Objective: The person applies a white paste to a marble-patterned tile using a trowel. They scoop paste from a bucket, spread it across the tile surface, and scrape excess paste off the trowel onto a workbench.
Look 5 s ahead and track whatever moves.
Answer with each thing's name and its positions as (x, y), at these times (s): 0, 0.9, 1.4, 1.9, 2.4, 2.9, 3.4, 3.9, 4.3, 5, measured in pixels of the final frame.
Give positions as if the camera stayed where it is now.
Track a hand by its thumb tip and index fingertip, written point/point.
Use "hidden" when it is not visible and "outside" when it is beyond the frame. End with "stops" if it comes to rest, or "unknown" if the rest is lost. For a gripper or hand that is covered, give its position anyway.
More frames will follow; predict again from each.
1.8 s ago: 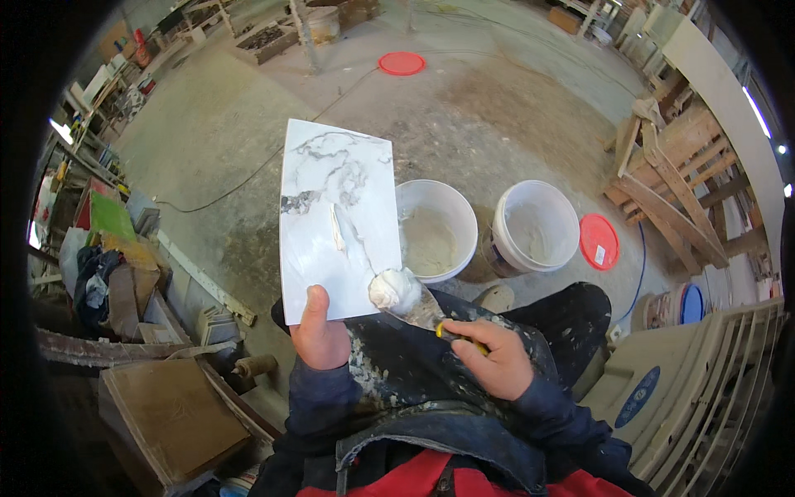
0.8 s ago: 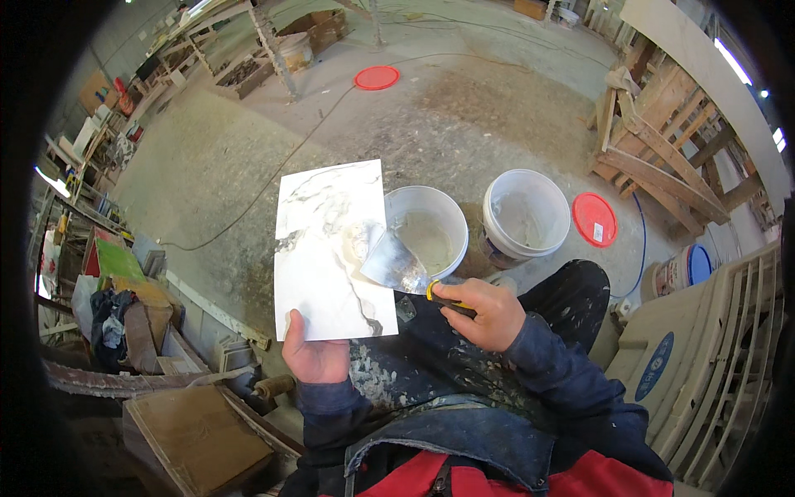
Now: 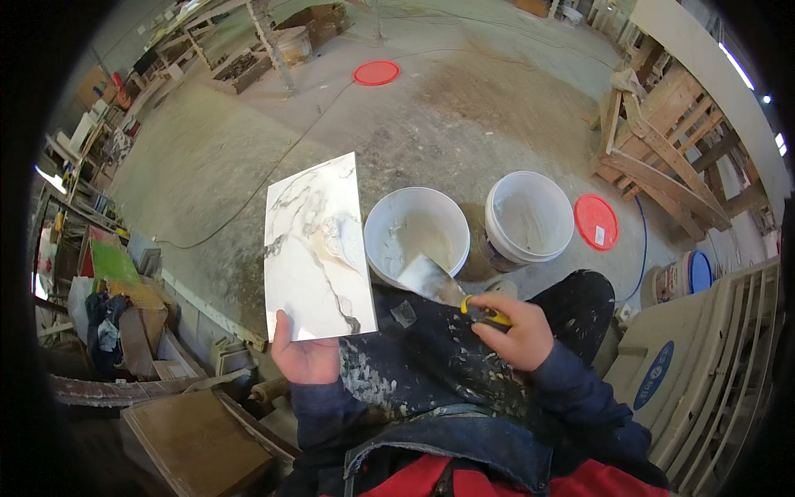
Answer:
white marble-patterned tile: (317, 251) (309, 227) (373, 260) (403, 233) (409, 245) (415, 242) stops
trowel with yellow and black handle: (460, 302) (458, 315) (473, 238) (501, 287) (474, 313) (444, 226) (447, 250) (436, 226) stops
left hand: (277, 312)/(289, 282) (270, 296)/(285, 261) (325, 308)/(336, 281) (377, 260)/(388, 246) (400, 290)/(410, 292) (406, 291)/(415, 290) (407, 289)/(411, 285) stops
right hand: (475, 322)/(470, 299) (472, 335)/(460, 324) (483, 269)/(486, 242) (503, 309)/(500, 305) (482, 315)/(477, 321) (458, 241)/(453, 229) (463, 252)/(452, 246) (452, 243)/(443, 235) stops

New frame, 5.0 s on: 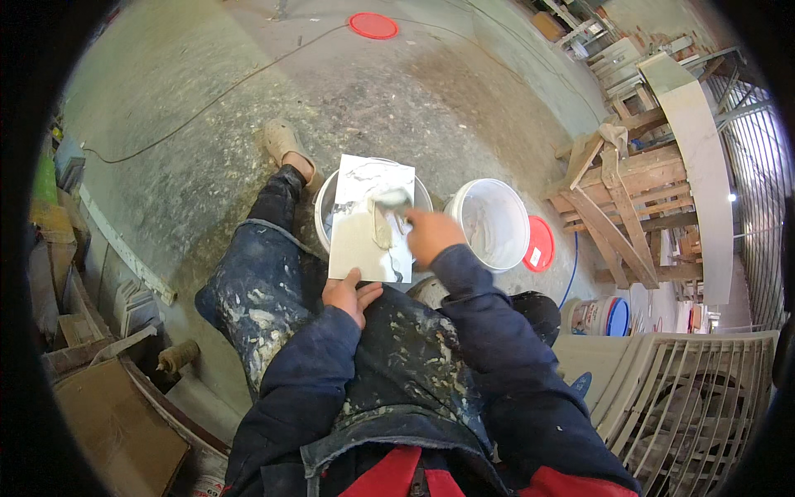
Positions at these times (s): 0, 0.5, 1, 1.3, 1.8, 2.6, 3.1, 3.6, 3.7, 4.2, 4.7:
white marble-patterned tile: (373, 219) (374, 221) (373, 221) (373, 221) (369, 221) (372, 221) (371, 223) (368, 218) (370, 214) (337, 216) (328, 197)
trowel with yellow and black handle: (402, 211) (409, 242) (397, 236) (413, 261) (415, 241) (409, 281) (409, 289) (419, 233) (419, 236) (435, 282) (452, 282)
left hand: (355, 271)/(356, 266) (355, 273)/(357, 270) (355, 273)/(355, 269) (356, 273)/(358, 270) (355, 271)/(354, 265) (354, 274)/(356, 271) (355, 277)/(357, 275) (357, 257)/(362, 242) (354, 251)/(362, 227) (304, 331)/(296, 248) (306, 361)/(272, 243)
right hand: (415, 237)/(409, 223) (419, 241)/(411, 239) (402, 231)/(395, 232) (428, 271)/(421, 251) (431, 241)/(422, 233) (419, 276)/(410, 276) (419, 286)/(413, 285) (432, 248)/(425, 229) (432, 251)/(426, 229) (452, 305)/(445, 278) (462, 315)/(464, 288)

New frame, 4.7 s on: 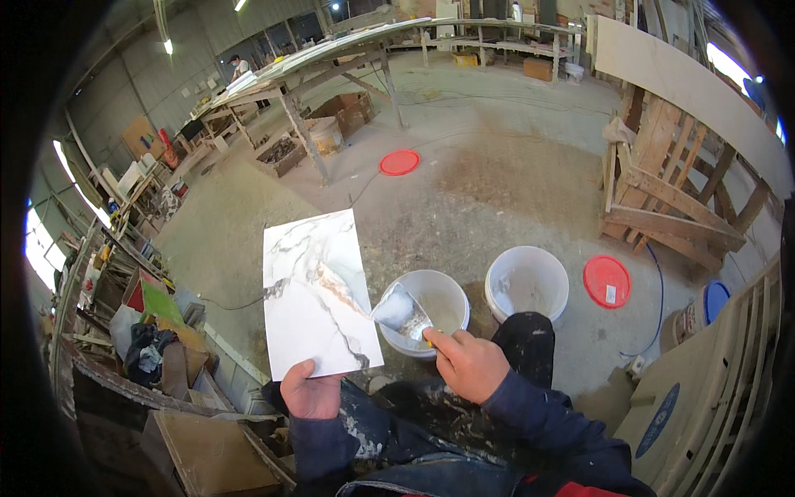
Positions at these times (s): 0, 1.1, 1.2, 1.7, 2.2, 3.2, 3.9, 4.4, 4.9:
white marble-patterned tile: (318, 296) (162, 136) (144, 119) (99, 122) (124, 122) (142, 150) (133, 156) (149, 146) (152, 142)
trowel with yellow and black handle: (422, 332) (227, 143) (198, 100) (145, 111) (159, 111) (154, 134) (170, 136) (160, 130) (162, 131)
left hand: (311, 365)/(304, 320) (121, 172)/(147, 170) (97, 152)/(127, 149) (80, 150)/(88, 147) (105, 138)/(108, 142) (132, 159)/(137, 161) (129, 161)/(131, 161) (143, 150)/(145, 152) (148, 145)/(149, 146)
right hand: (444, 356)/(432, 334) (245, 117)/(233, 154) (212, 80)/(203, 105) (148, 92)/(154, 113) (164, 99)/(165, 112) (158, 133)/(155, 132) (170, 135)/(171, 135) (161, 127)/(161, 129) (165, 128)/(163, 130)

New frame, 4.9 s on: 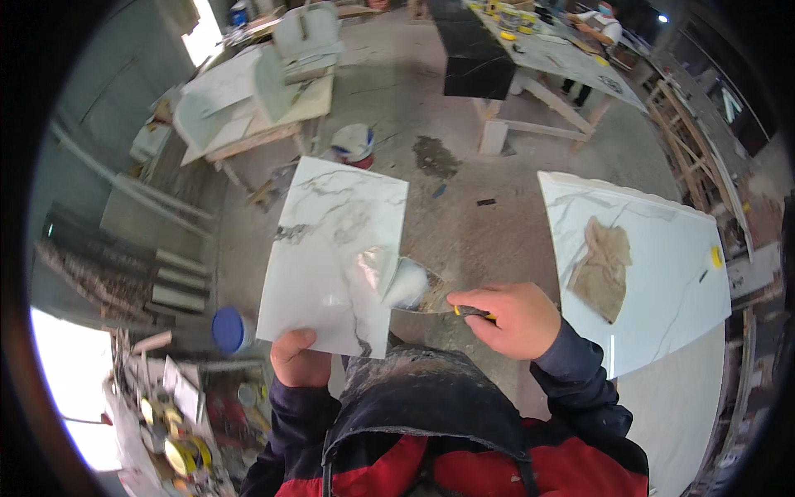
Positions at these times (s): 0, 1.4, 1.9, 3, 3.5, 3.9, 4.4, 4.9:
white marble-patterned tile: (335, 257) (593, 94) (669, 173) (680, 226) (678, 226) (679, 226) (689, 228) (693, 224)
trowel with yellow and black handle: (450, 306) (598, 154) (609, 183) (576, 174) (582, 179) (589, 182) (601, 171) (608, 192)
left hand: (307, 337)/(308, 283) (567, 71)/(580, 81) (659, 136)/(667, 156) (696, 201)/(691, 223) (695, 201)/(689, 225) (695, 201)/(691, 225) (704, 209)/(700, 229) (707, 205)/(703, 224)
right hand: (476, 318)/(457, 299) (596, 152)/(597, 157) (605, 174)/(607, 185) (580, 169)/(573, 176) (587, 175)/(578, 182) (595, 177)/(585, 183) (604, 166)/(597, 173) (613, 188)/(602, 194)

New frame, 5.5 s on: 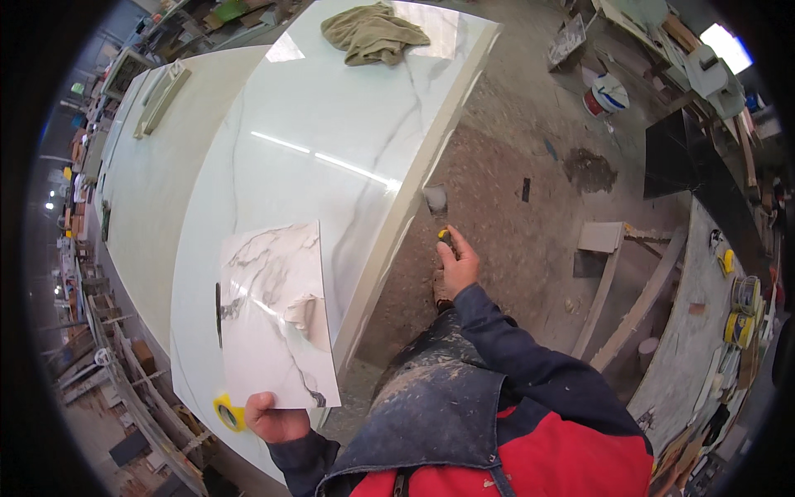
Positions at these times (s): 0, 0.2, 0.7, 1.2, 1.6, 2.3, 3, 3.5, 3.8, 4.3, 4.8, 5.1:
white marble-patterned tile: (277, 318) (260, 352) (229, 432) (227, 414) (237, 415) (238, 430) (234, 489) (234, 494) (226, 493) outside (185, 481) (152, 459)
trowel with yellow and black handle: (443, 232) (443, 263) outside (355, 431) (359, 382) (362, 389) outside outside outside outside outside (160, 466)
left hand: (265, 398)/(251, 352) (260, 416)/(245, 366) (254, 457)/(237, 419) (242, 457)/(230, 424) (245, 462)/(234, 427) (247, 476)/(232, 444) outside/(237, 476) outside/(237, 486) outside/(233, 490) outside/(222, 488) (209, 493)/(197, 477) (178, 476)/(168, 462)
right hand: (441, 245)/(448, 227) (452, 255)/(461, 234) (339, 455)/(319, 432) (416, 373)/(411, 355) (392, 343)/(393, 325) (380, 369)/(392, 350) outside outside outside/(311, 482) outside/(258, 496) (227, 482)/(216, 475) (192, 449)/(190, 441)

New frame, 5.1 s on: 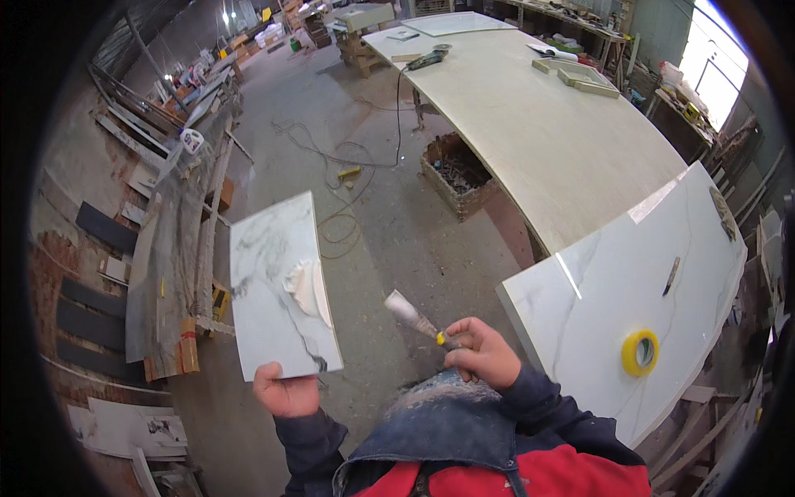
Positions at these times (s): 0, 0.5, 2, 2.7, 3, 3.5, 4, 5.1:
white marble-patterned tile: (282, 288) (364, 158) (498, 122) (495, 135) (483, 132) (483, 132) (483, 132) hidden
trowel with yellow and black handle: (437, 335) (405, 120) (517, 122) (532, 141) (490, 101) (419, 68) hidden hidden
left hand: (274, 368)/(266, 322) (331, 212)/(343, 185) (461, 141)/(477, 142) (461, 162)/(472, 168) (431, 163)/(438, 173) (330, 121)/(337, 125) (315, 109)/(319, 113) (340, 56)/(345, 58)
right hand: (452, 357)/(447, 340) (459, 195)/(451, 188) (510, 191)/(514, 180) (537, 203)/(547, 193) (512, 154)/(518, 147) (376, 91)/(378, 88) (406, 49)/(404, 45) (403, 51)/(410, 49)

